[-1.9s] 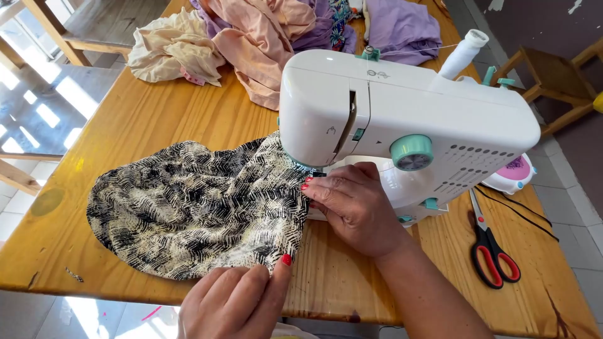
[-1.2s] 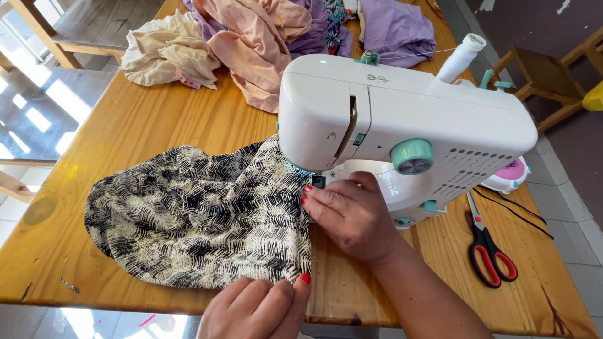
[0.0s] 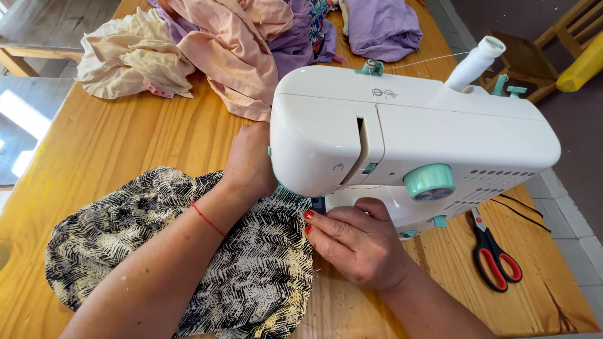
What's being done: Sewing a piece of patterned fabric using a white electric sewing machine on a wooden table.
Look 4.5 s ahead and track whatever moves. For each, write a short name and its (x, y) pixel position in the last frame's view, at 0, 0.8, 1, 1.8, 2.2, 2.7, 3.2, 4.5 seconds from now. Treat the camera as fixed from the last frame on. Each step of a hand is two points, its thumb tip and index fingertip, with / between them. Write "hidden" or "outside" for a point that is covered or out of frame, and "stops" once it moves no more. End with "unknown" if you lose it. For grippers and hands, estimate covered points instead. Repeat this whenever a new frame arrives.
black and cream patterned fabric: (221, 259) (215, 257) (214, 257) (184, 259) (193, 273) (193, 275) (197, 272) (222, 260)
left hand: (273, 156)/(274, 155) (266, 156)/(270, 157) (264, 155)/(268, 155) (304, 287)/(288, 272) (295, 330)/outside (298, 334)/outside outside (276, 155)/(273, 160)
right hand: (316, 231)/(312, 233) (313, 227)/(307, 227) (312, 225)/(307, 226) (311, 229)/(305, 230) (311, 231)/(304, 224) (313, 230)/(303, 224) (320, 238)/(309, 236) (313, 236)/(310, 240)

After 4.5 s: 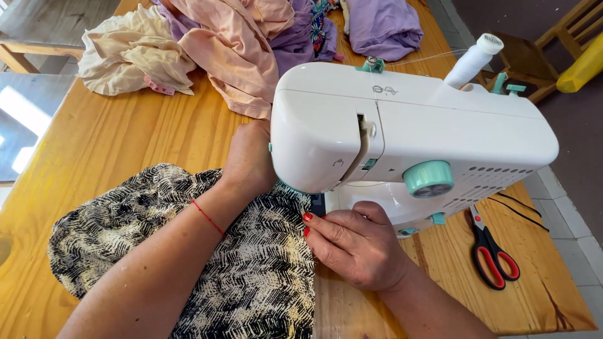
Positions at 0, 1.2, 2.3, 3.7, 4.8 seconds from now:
black and cream patterned fabric: (221, 256) (216, 255) (188, 257) (196, 265) (221, 252)
left hand: (277, 153)/(273, 158) (268, 149)/(271, 153) (277, 286)/(287, 278) outside (275, 151)/(276, 152)
right hand: (313, 233)/(310, 236) (311, 224)/(308, 224) (309, 225)/(304, 225) (309, 239)/(306, 236) (312, 233)/(309, 236)

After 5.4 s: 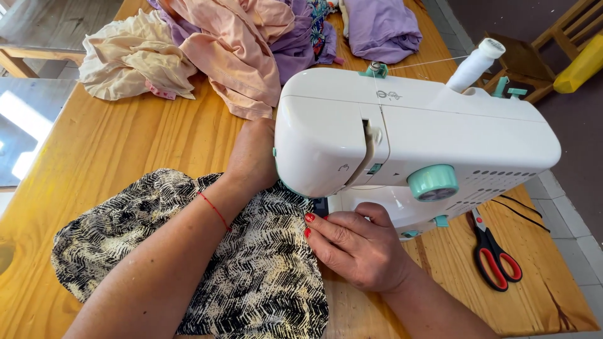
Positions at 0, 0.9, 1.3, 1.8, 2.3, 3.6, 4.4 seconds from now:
black and cream patterned fabric: (221, 254) (218, 255) (217, 254) (218, 252) (169, 253) (203, 262) (198, 270)
left hand: (279, 148)/(274, 158) (278, 146)/(285, 152) (282, 140)/(297, 141) (280, 139)/(284, 147) (276, 209)/(258, 214) (341, 312)/(307, 294) outside
right hand: (313, 235)/(311, 237) (311, 231)/(309, 231) (314, 226)/(307, 226) (314, 224)/(305, 221) stops

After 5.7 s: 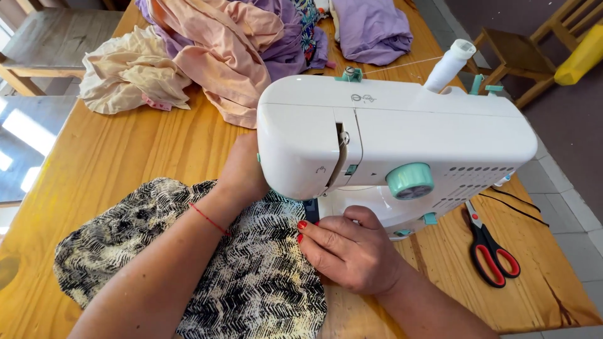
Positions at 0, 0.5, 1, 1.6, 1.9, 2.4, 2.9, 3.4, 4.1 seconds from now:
black and cream patterned fabric: (221, 261) (218, 256) (217, 255) (216, 253) (215, 252) (214, 258) (218, 252) (195, 238) (183, 248)
left hand: (273, 161)/(270, 165) (276, 157)/(270, 160) (274, 156)/(270, 162) (275, 153)/(264, 159) (283, 148)/(281, 156) (259, 142)/(269, 132) (123, 268)/(120, 267) (147, 210)/(155, 196) (269, 320)/(273, 305)
right hand: (305, 242)/(302, 242) (304, 237)/(299, 237) (304, 237)/(300, 237) (303, 231)/(300, 232) (305, 227)/(299, 227) (303, 227)/(298, 222) (301, 228)/(294, 223) (298, 231)/(296, 228) (300, 231)/(299, 226)

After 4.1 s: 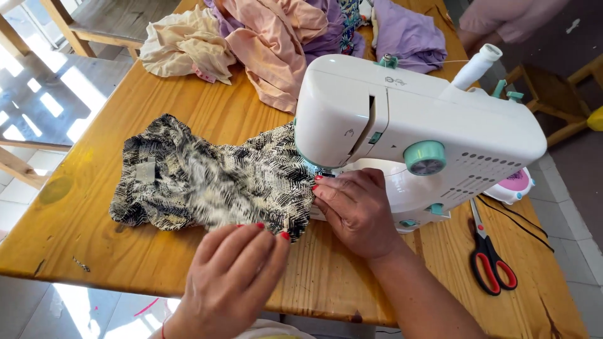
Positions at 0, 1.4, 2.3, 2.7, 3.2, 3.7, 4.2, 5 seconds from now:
black and cream patterned fabric: (217, 183) (232, 199) (240, 200) (239, 198) (237, 197) (235, 196) (234, 194) (213, 179)
left hand: (280, 253)/(285, 243) (283, 134)/(286, 137) (296, 137)/(293, 139) (298, 137)/(290, 139) (296, 132)/(300, 137) (296, 126)/(310, 127) (294, 121)/(299, 128) (324, 254)/(299, 220)
right hand: (315, 194)/(315, 190) (321, 206)/(317, 206) (317, 198)/(315, 200) (320, 197)/(313, 198) (317, 197)/(314, 195) (317, 195)/(312, 192) (315, 193)/(310, 191) (311, 188)/(307, 188)

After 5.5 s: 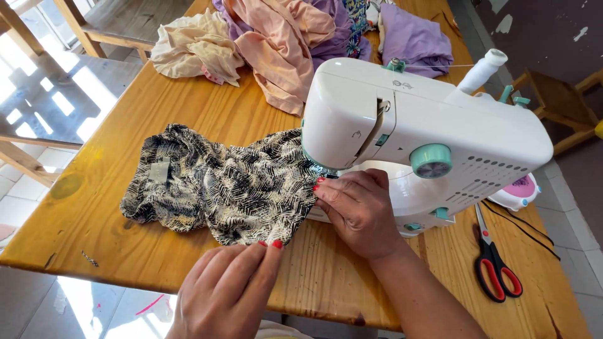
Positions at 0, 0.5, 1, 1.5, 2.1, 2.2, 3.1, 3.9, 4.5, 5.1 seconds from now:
black and cream patterned fabric: (223, 186) (228, 189) (214, 180) (247, 203) (249, 201) (249, 201) (248, 195) (248, 192) (226, 185) (226, 186)
left hand: (269, 265)/(276, 247) (299, 269)/(303, 267) (287, 175)/(298, 177) (304, 141)/(305, 143) (302, 140)/(301, 141) (303, 139)/(301, 142) (301, 136)/(297, 137) (313, 130)/(323, 130) (322, 268)/(299, 250) (327, 279)/(296, 281)
right hand: (318, 195)/(317, 191) (321, 200)/(314, 193) (325, 211)/(322, 213) (325, 206)/(320, 206) (324, 204)/(318, 203) (324, 203)/(318, 204) (324, 203)/(317, 205) (326, 199)/(320, 201) (320, 198)/(318, 197) (325, 190)/(322, 189)

